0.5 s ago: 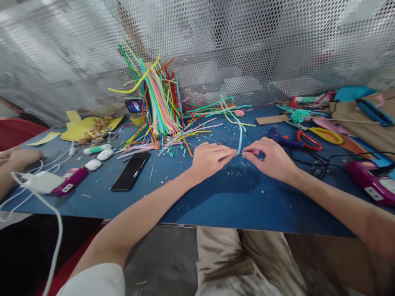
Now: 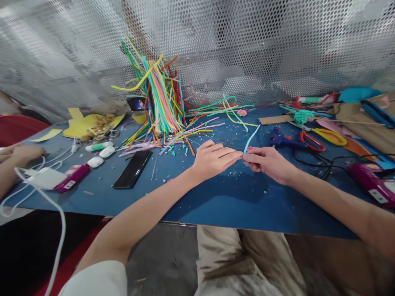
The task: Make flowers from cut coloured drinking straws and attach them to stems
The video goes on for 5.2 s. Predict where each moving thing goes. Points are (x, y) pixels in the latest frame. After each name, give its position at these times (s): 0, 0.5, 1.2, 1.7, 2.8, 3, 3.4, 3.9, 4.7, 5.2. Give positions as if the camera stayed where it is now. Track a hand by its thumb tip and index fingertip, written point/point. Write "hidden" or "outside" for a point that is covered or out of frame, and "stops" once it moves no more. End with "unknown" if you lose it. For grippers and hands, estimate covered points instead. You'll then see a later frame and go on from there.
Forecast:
light blue pipe cleaner: (251, 138) (268, 126) (273, 117) (313, 100) (317, 154) (265, 211) (261, 228) (257, 228) stops
left hand: (236, 159)/(241, 154) (234, 158)/(242, 157) (235, 157)/(239, 156) (240, 159)/(240, 156) (236, 161)/(237, 161) (238, 163)/(238, 162) (241, 164)/(242, 163) (241, 164)/(240, 165) (243, 165)/(243, 166) (243, 165)/(244, 166)
right hand: (245, 158)/(246, 164) (245, 161)/(245, 160) (245, 162)/(247, 161) (245, 161)/(246, 158) (244, 160)/(248, 168) (245, 166)/(246, 170) (242, 169)/(247, 171) (243, 168)/(247, 172) (248, 169)/(247, 171) (249, 168)/(249, 170)

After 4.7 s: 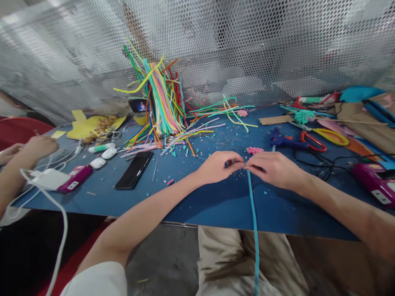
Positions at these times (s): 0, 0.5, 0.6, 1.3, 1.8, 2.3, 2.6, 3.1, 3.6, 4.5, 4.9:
light blue pipe cleaner: (256, 229) (256, 228) (256, 228) (259, 228) (261, 228) (262, 228) (245, 207) (241, 154) (227, 140) (199, 159) (197, 153)
thin metal stem wire: hidden hidden hidden hidden hidden hidden (238, 136) (243, 105) (267, 92) (283, 111) (283, 112)
left hand: (244, 166)/(244, 167) (244, 166)/(244, 167) (244, 165)/(244, 167) (245, 166)/(244, 167) (246, 167)/(244, 168) (246, 166)/(246, 153) (252, 173)/(246, 162) (242, 159)/(243, 165) (221, 142)/(222, 145) (247, 160)/(242, 161) (247, 158)/(247, 160)
right hand: (249, 170)/(247, 171) (249, 168)/(249, 170) (249, 169)/(249, 170) (248, 170)/(249, 172) (249, 171)/(251, 174) (248, 163)/(250, 167) (255, 148)/(253, 154) (262, 140)/(261, 143) (262, 141)/(263, 142) (250, 154)/(253, 153) (247, 158)/(250, 159)

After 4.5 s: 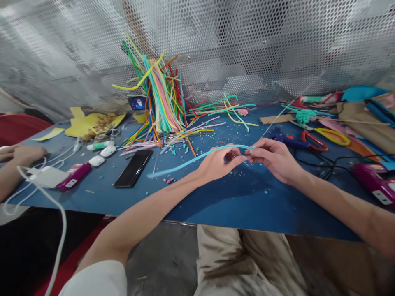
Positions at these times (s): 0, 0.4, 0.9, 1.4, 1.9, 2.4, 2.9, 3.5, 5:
light blue pipe cleaner: (199, 158) (197, 151) (213, 131) (204, 124) (246, 223) (225, 92) (242, 80) (228, 135) (201, 139)
thin metal stem wire: (285, 109) (285, 111) (278, 130) (290, 144) (295, 146) hidden hidden hidden hidden
left hand: (247, 159)/(242, 160) (248, 158)/(247, 159) (246, 158)/(245, 162) (245, 161)/(244, 166) (244, 158)/(243, 162) (253, 163)/(261, 162) (249, 153)/(256, 148) (249, 157)/(253, 151) (244, 148)/(245, 146)
right hand: (251, 153)/(254, 152) (248, 157)/(250, 158) (247, 163)/(251, 170) (253, 160)/(245, 155) (252, 159)/(248, 159) (259, 152)/(255, 152) (260, 149)/(256, 152) (261, 157)/(254, 155) (261, 149)/(260, 151)

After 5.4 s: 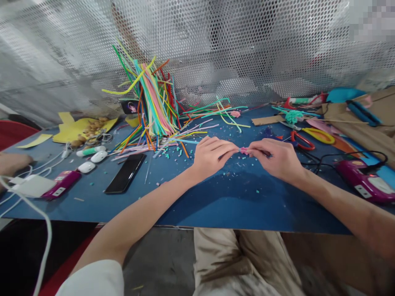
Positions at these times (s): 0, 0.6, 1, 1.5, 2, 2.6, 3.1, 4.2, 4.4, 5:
light blue pipe cleaner: (194, 142) (197, 144) (197, 144) (195, 144) (196, 142) (187, 160) (197, 145) (199, 159) (198, 155) (195, 136)
left hand: (236, 152)/(237, 150) (238, 155)/(240, 153) (239, 156)/(240, 153) (235, 148)/(234, 146) (237, 154)/(236, 149) (234, 160)/(238, 159) (236, 160)/(240, 157) (245, 152)/(243, 158) (241, 151)/(240, 152) (239, 168)/(242, 169)
right hand: (251, 152)/(249, 153) (250, 153)/(248, 154) (249, 154)/(247, 155) (252, 147)/(250, 148) (249, 153)/(243, 153) (246, 157)/(249, 164) (247, 158)/(247, 161) (251, 157)/(248, 156) (250, 155)/(244, 154) (250, 165)/(249, 173)

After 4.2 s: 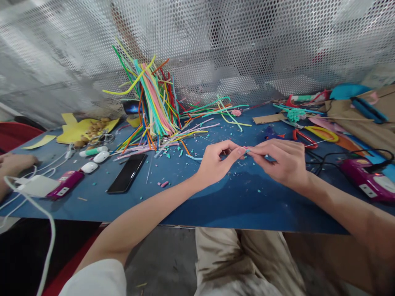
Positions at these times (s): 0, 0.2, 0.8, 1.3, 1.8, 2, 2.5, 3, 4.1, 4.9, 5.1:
light blue pipe cleaner: (199, 159) (199, 154) (196, 136) (201, 137) (200, 143) (196, 151) (195, 158) (193, 152) (199, 155) (199, 146) (196, 151)
left hand: (246, 151)/(244, 157) (242, 150)/(240, 151) (240, 167)/(243, 168) (242, 170)/(247, 171) (245, 167)/(242, 162) (245, 162)/(243, 159) (240, 150)/(238, 150) (238, 160)/(237, 162) (244, 156)/(238, 157) (238, 166)/(241, 165) (241, 164)/(244, 159)
right hand: (252, 157)/(249, 155) (251, 154)/(245, 153) (251, 164)/(250, 173) (254, 168)/(250, 175) (249, 165)/(248, 167) (252, 164)/(248, 162) (252, 154)/(247, 148) (248, 160)/(250, 169) (252, 159)/(245, 159) (250, 163)/(247, 166) (252, 161)/(250, 161)

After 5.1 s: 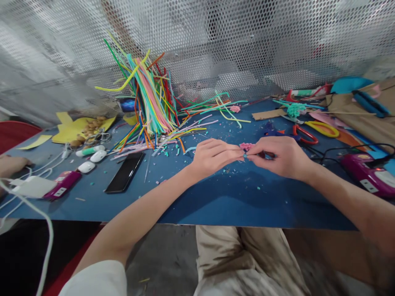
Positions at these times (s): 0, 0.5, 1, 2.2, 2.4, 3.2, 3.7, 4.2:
light blue pipe cleaner: (194, 149) (246, 129) (393, 3) (304, 153) (285, 189) (275, 205) (252, 203) (266, 211)
left hand: (240, 161)/(243, 156) (248, 163)/(248, 147) (250, 165)/(249, 157) (232, 149)/(234, 145) (232, 152)/(230, 148) (230, 156)/(236, 149) (231, 152)/(231, 149) (227, 150)/(230, 149)
right hand: (251, 159)/(249, 159) (265, 137)/(261, 133) (333, 78)/(307, 80) (238, 149)/(234, 151) (244, 145)/(239, 149) (240, 160)/(243, 161) (241, 171)/(244, 174) (249, 160)/(240, 163)

